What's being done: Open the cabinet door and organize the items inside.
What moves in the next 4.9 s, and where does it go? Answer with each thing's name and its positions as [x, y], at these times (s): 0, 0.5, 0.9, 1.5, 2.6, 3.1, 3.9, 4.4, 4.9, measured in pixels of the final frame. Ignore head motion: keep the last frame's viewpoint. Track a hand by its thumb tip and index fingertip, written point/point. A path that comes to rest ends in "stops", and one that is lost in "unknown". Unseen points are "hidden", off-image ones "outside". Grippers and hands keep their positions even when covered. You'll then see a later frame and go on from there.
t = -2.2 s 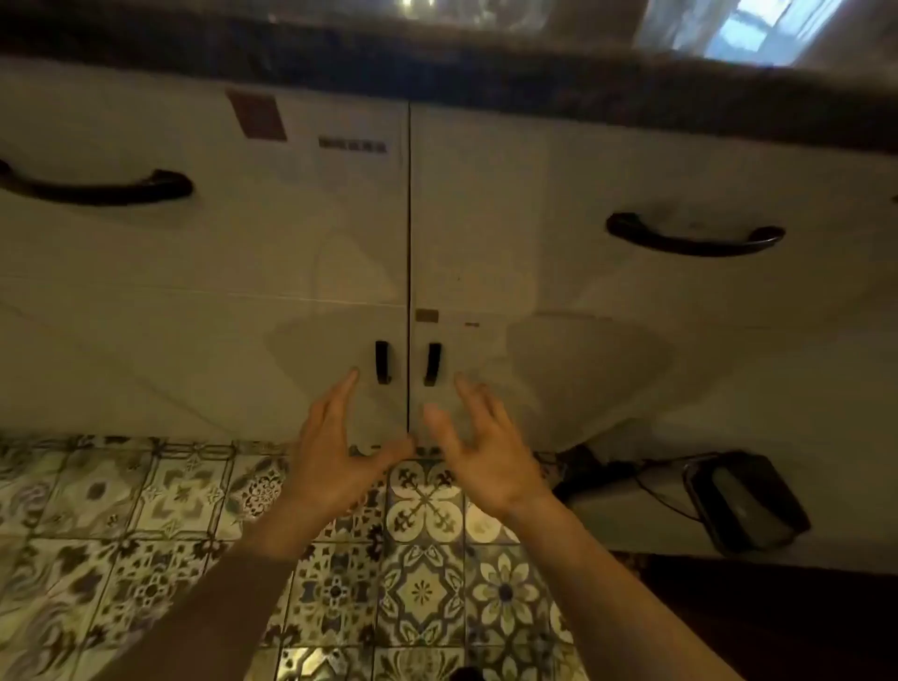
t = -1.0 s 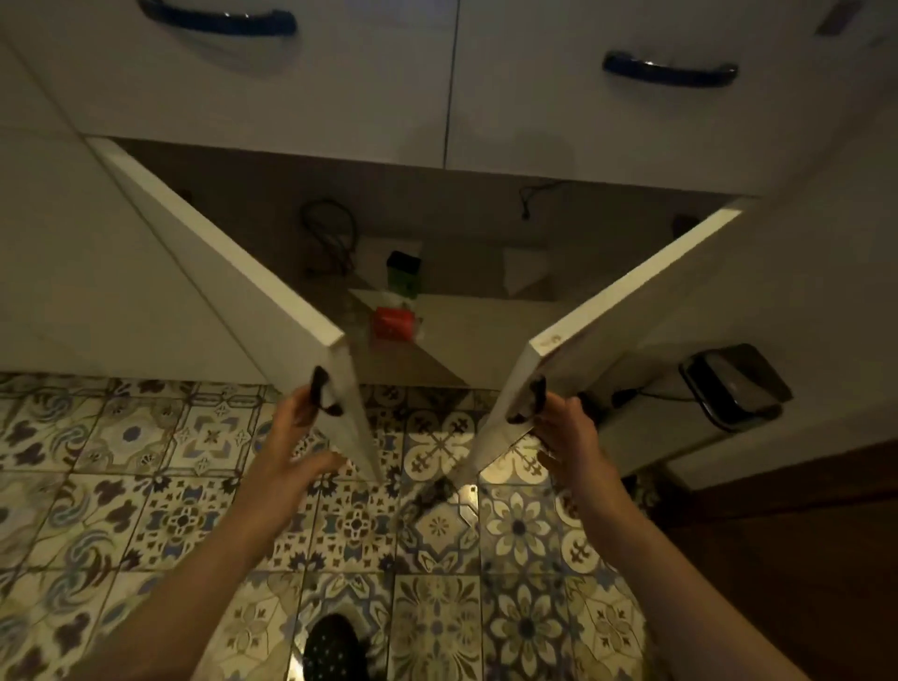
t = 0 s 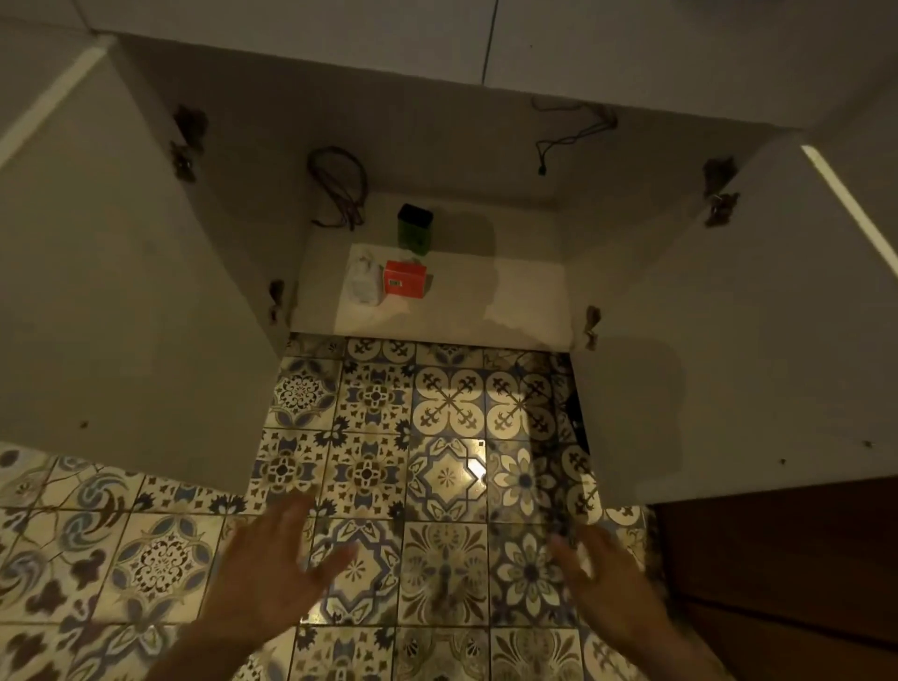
white pump bottle: [365, 279] [365, 279] [365, 279] [365, 279] [365, 279] [365, 275] [321, 253] [316, 250] [310, 246]
green tin with black top: [414, 229] [414, 229] [414, 229] [414, 229] [414, 229] [412, 229] [330, 223] [321, 223] [321, 223]
left hand: [351, 537]/[309, 479] [452, 392]/[417, 304] [442, 397]/[407, 308] [437, 329]/[408, 270] [375, 242]/[353, 209] [372, 287]/[366, 250] [325, 255]/[314, 232] unknown
right hand: [554, 522]/[566, 503] [444, 362]/[473, 310] [435, 361]/[470, 313] [435, 291]/[456, 265] [395, 221]/[403, 202] [414, 232]/[418, 201] [337, 224]/[334, 214] [323, 216]/[318, 206] [364, 227]/[358, 217]

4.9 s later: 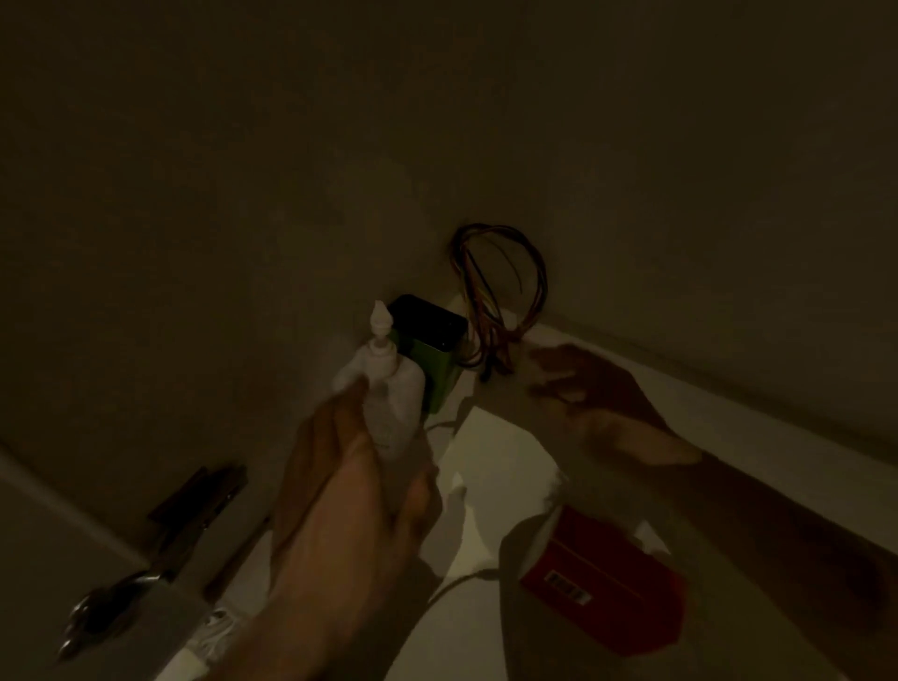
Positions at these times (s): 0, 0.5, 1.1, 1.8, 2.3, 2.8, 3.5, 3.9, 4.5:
red tissue pack: [603, 580] [603, 580] [636, 601] [330, 539] [322, 514] [315, 513] [293, 516] stops
small white-capped bottle: [652, 532] [652, 532] [638, 517] [356, 467] [316, 445] [311, 445] [321, 448] stops
left hand: [438, 467]/[374, 392] outside/[695, 522] [696, 654]/[651, 529] [373, 615]/[363, 549] [326, 601]/[321, 537] [338, 541]/[312, 461] [685, 609]/[619, 464] [707, 650]/[628, 476] outside/[600, 550]
right hand: [529, 391]/[523, 362] [667, 527]/[642, 446] [630, 529]/[610, 488] [370, 469]/[346, 423] [334, 450]/[317, 417] [319, 448]/[308, 413] [672, 516]/[679, 471] [785, 612]/[774, 540] outside/[764, 627]

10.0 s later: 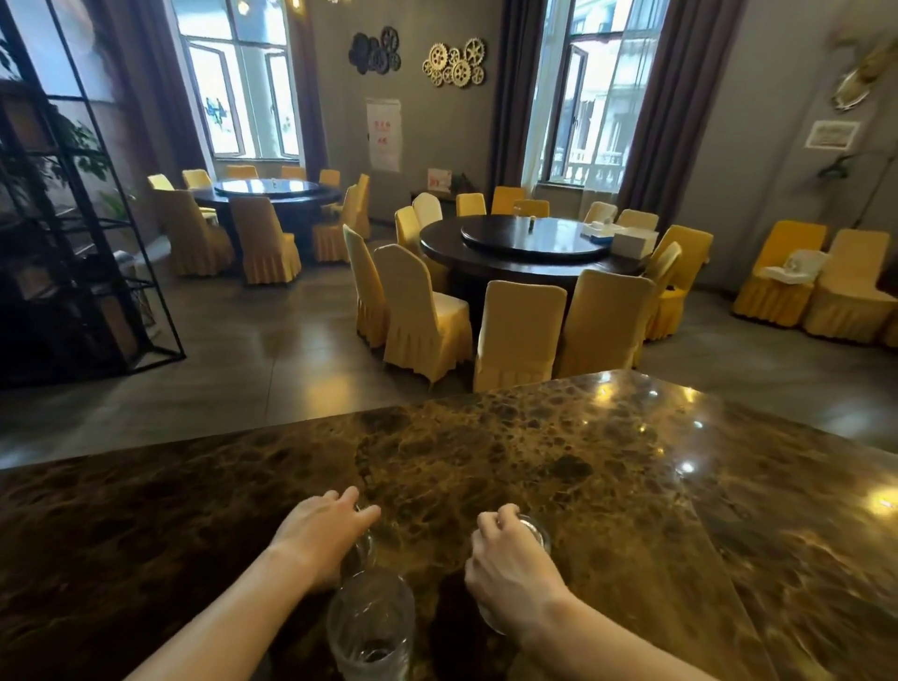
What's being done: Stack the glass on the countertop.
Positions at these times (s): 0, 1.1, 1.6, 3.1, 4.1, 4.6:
short clear glass: [356, 545] [384, 518] [384, 514] [240, 562] [228, 569] [228, 569]
tall textured glass: [519, 562] [510, 577] [504, 578] [423, 629] [423, 629] [501, 619]
left hand: [345, 558]/[382, 493] [402, 549]/[370, 486] [403, 546]/[360, 466] outside/[277, 623] outside/[264, 602] outside/[419, 545]
right hand: [490, 580]/[488, 545] [466, 645]/[492, 556] [495, 662]/[522, 542] [248, 584]/[222, 518] [300, 566]/[288, 488] [506, 635]/[464, 517]

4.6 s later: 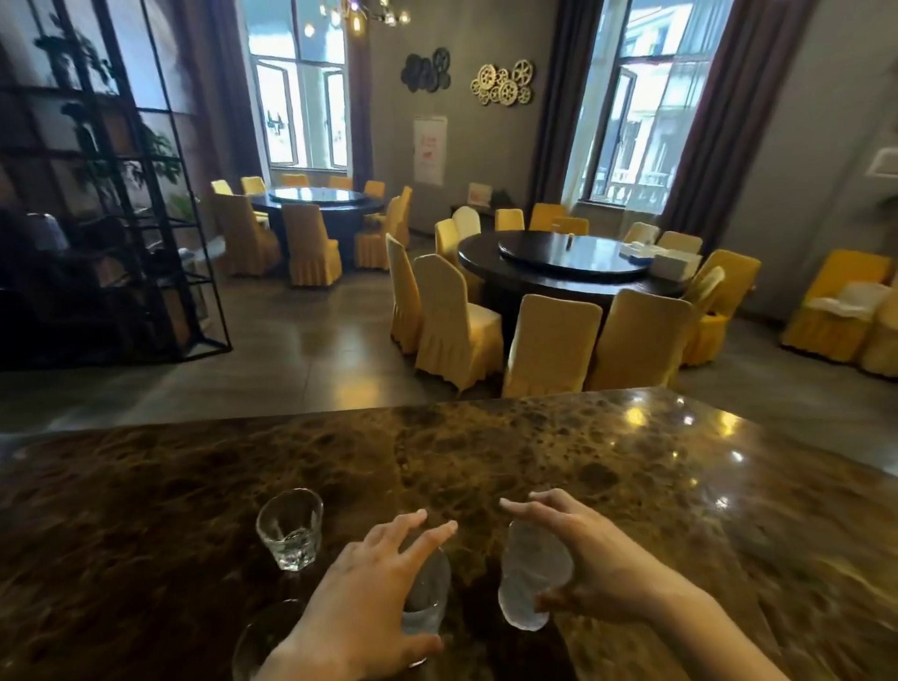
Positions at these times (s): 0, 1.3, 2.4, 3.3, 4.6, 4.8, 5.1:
short clear glass: [271, 646] [271, 646] [271, 646] [297, 626] [110, 586] [90, 658] outside
short clear glass: [290, 529] [290, 529] [290, 529] [280, 537] [417, 543] [442, 615] outside
tall textured glass: [424, 594] [401, 514] [394, 507] stops
tall textured glass: [533, 573] [389, 627] [403, 617] stops
left hand: [451, 640]/[459, 514] [418, 518]/[425, 460] [273, 637]/[289, 532] [291, 624]/[323, 587] [143, 610]/[169, 499] [132, 680]/[159, 535] outside
right hand: [532, 606]/[499, 497] [382, 646]/[347, 567] [296, 533]/[269, 455] [296, 545]/[252, 504] [429, 561]/[388, 473] [458, 622]/[403, 523] outside

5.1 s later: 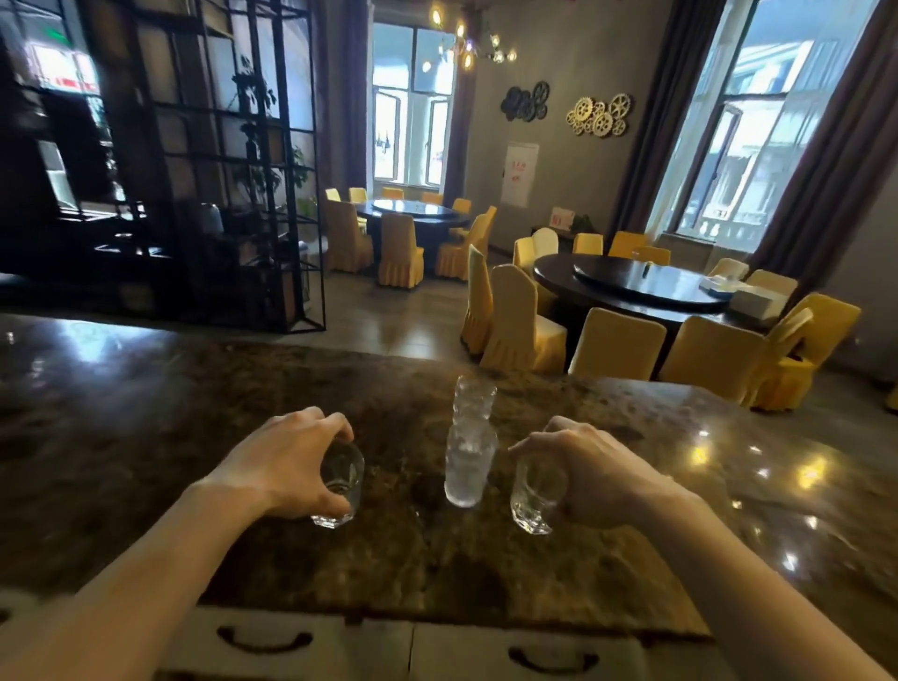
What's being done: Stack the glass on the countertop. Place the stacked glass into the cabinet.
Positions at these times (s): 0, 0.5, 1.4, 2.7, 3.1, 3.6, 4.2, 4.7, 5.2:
short clear glass: [337, 484] outside outside outside stops
short clear glass: [537, 494] outside outside [388, 673] [381, 670] [384, 670] [384, 670] [384, 670] hidden
left hand: [355, 506]/[359, 430] outside/[372, 627] outside outside outside outside/[360, 678] outside outside outside
right hand: [543, 514]/[506, 447] outside/[477, 641] outside outside/[380, 653] outside/[374, 641] outside/[419, 669] outside outside outside

